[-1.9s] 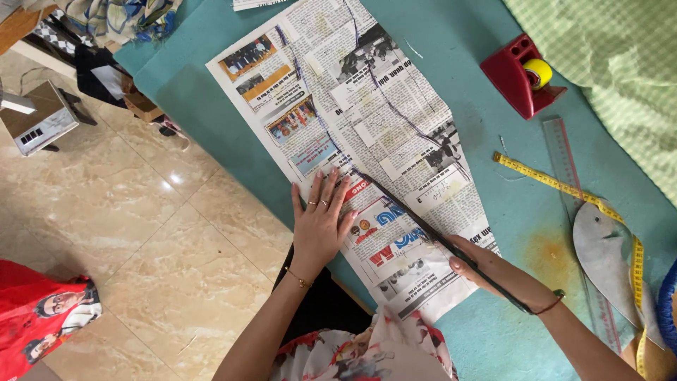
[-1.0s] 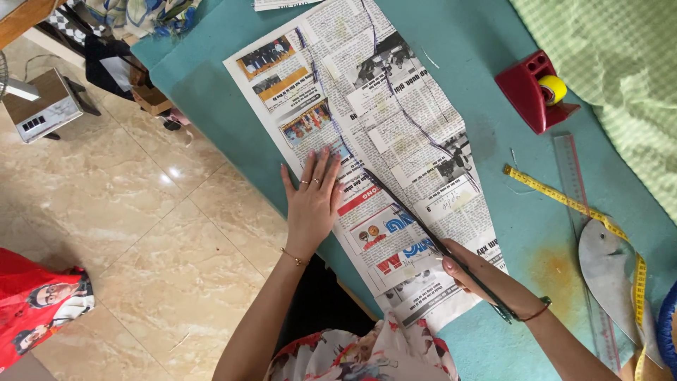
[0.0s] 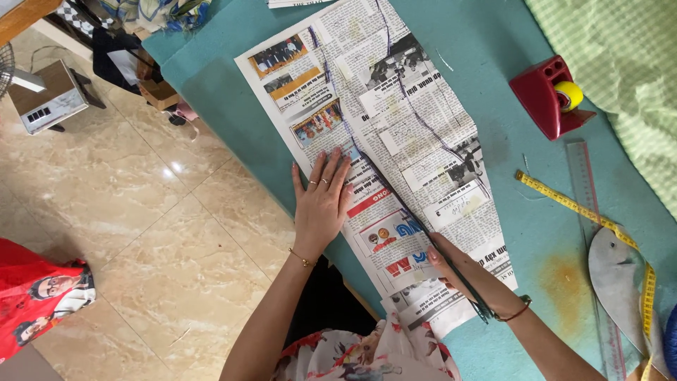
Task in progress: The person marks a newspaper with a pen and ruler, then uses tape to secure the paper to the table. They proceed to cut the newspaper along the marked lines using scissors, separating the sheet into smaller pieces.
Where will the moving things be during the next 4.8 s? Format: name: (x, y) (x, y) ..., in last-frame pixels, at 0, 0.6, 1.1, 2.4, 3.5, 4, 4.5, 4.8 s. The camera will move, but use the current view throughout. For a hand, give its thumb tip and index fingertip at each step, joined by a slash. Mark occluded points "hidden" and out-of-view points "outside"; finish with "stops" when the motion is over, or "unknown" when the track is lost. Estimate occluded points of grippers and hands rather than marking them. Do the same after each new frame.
large black scissors: (425, 232) (416, 229) (408, 223) (396, 212) (400, 214) (401, 218) (396, 214) (391, 209)
newspaper piece with colour photos: (338, 167) (339, 169) (339, 169) (338, 164) (342, 169) (331, 168) (306, 126) (310, 121)
left hand: (351, 187)/(347, 158) (347, 181)/(341, 156) (345, 169)/(343, 146) (398, 247)/(380, 192) (414, 293)/(408, 257) (314, 245)/(314, 236) (305, 127)/(303, 106) (317, 117)/(315, 100)
right hand: (429, 249)/(432, 239) (421, 246)/(422, 232) (410, 235)/(401, 236) (399, 229)/(389, 229) (407, 226)/(392, 230) (408, 223)/(388, 232) (400, 224)/(384, 230) (393, 220)/(379, 224)

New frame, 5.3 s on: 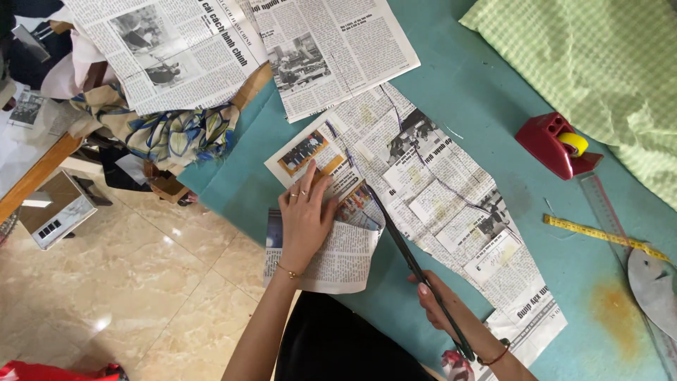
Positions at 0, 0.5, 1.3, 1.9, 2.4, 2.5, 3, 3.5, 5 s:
large black scissors: (415, 268) (404, 254) (397, 236) (399, 242) (394, 228) (392, 227) (393, 226) (394, 223) (395, 216)
left hand: (333, 200)/(327, 179) (330, 186)/(326, 160) (329, 184)/(325, 158) (332, 157)/(330, 132) (330, 159)/(323, 130) (329, 158)/(324, 130) (328, 158)/(323, 132) (328, 159)/(328, 134) (316, 154)/(320, 130)
right hand: (421, 282)/(408, 282) (406, 266)/(396, 267) (397, 248)/(393, 253) (401, 257)/(403, 255) (395, 241)/(387, 245) (396, 240)/(387, 248) (397, 237)/(388, 248) (397, 236)/(388, 240) (397, 227)/(393, 239)

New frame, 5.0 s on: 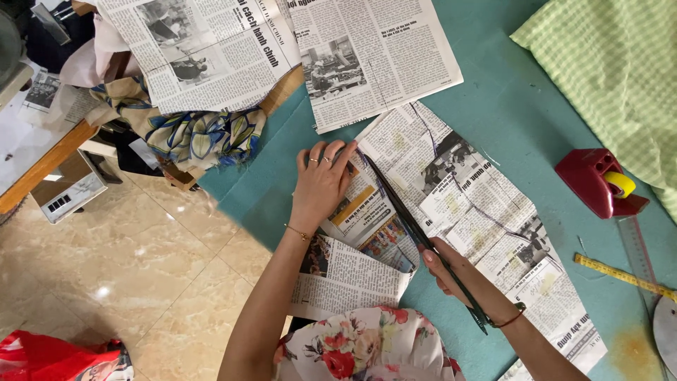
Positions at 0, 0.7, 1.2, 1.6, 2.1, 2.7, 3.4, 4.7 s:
large black scissors: (423, 239) (423, 233) (421, 229) (422, 227) (417, 219) (503, 298) outside outside
newspaper piece with colour photos: (357, 230) (355, 227) (355, 229) (356, 229) (354, 230) (362, 244) (406, 278) (495, 325)
left hand: (346, 169)/(353, 144) (343, 168)/(349, 143) (344, 168)/(348, 145) (343, 169)/(346, 144) (343, 169)/(344, 145) (370, 193)/(384, 171) (442, 232)/(436, 234) (536, 316)/(550, 296)
right hand: (426, 252)/(419, 262) (427, 246)/(414, 249) (421, 242)/(415, 239) (422, 241)/(417, 240) (416, 235)/(414, 235) (510, 317)/(477, 299) outside outside

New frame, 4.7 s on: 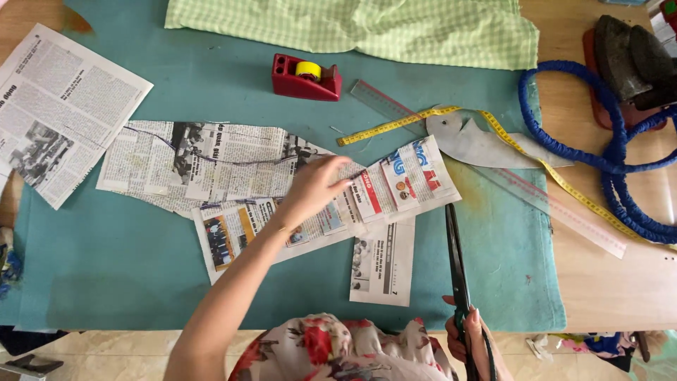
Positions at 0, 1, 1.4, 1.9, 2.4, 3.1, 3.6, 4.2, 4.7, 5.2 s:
large black scissors: (460, 294) (432, 329) (415, 352) (410, 380) outside (405, 349) (406, 346) (406, 347) (408, 340) (409, 319)
newspaper piece with colour photos: (333, 212) (351, 183) (378, 175) (397, 170) stops
left hand: (350, 181)/(346, 160) (298, 222)/(291, 222) (351, 227)/(349, 223) (363, 266)/(372, 253) (366, 262)/(373, 251) (366, 268)/(370, 258) stops
right hand: (475, 309)/(448, 298) (435, 353)/(421, 334) (415, 376)/(403, 352) outside/(403, 373) outside (402, 378)/(400, 354) (404, 371)/(403, 349) (404, 369)/(400, 346) (404, 363)/(396, 343) (405, 340)/(396, 327)

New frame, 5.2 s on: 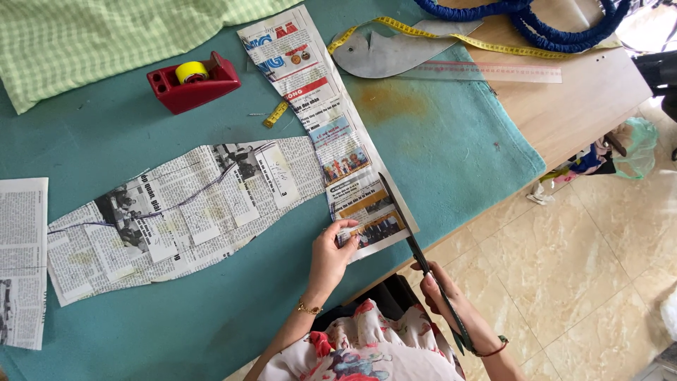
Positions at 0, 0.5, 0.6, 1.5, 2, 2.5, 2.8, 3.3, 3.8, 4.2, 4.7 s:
large black scissors: (419, 255) (415, 247) (414, 243) (409, 231) (405, 225) (404, 221) (402, 214) (401, 209) (394, 210) (394, 215) (402, 240)
newspaper piece with colour photos: (332, 134) (335, 136) (336, 135) (337, 149) (340, 154) (344, 157) (346, 164) (348, 166) (324, 146) (329, 151) (344, 176)
left hand: (359, 237)/(357, 226) (358, 240)/(359, 230) (358, 242)/(359, 231) (364, 256)/(364, 245) (365, 262)/(367, 252) (366, 266)/(369, 255) (369, 272)/(372, 261) (369, 275)/(371, 260) (270, 232)/(251, 205) (338, 196)/(339, 166) (357, 236)/(366, 210)
right hand: (425, 275)/(412, 269) (422, 265)/(407, 261) (418, 261)/(405, 256) (409, 249)/(403, 249) (406, 240)/(400, 235) (403, 234)/(399, 231) (402, 227)/(399, 224) (399, 219)/(393, 219) (397, 222)/(385, 226) (396, 229)/(384, 230) (408, 257)/(393, 252)

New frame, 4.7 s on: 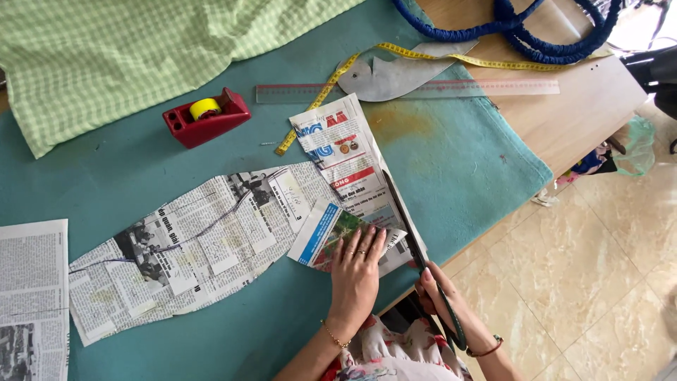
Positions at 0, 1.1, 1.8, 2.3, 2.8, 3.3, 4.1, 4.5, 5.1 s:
large black scissors: (418, 255) (416, 235) (411, 225) (409, 217) (407, 208) (403, 199) (401, 194) (433, 189) (425, 213)
newspaper piece with colour photos: (358, 196) (359, 199) (359, 201) (360, 201) (361, 203) (362, 206) (364, 208) (369, 225) (381, 226)
left hand: (374, 255)/(381, 228) (380, 268)/(392, 242) (384, 275)/(397, 249) (386, 277)/(400, 251) (386, 281)/(401, 254) (388, 285)/(403, 257) (388, 288)/(402, 260) (362, 279)/(331, 244) (324, 267)/(323, 268)
right hand: (426, 272)/(410, 267) (416, 250)/(408, 251) (412, 236)/(404, 239) (410, 227)/(405, 229) (405, 221)/(403, 222) (401, 208)/(399, 210) (398, 202)/(395, 206) (437, 195)/(423, 201) (430, 239)/(445, 219)

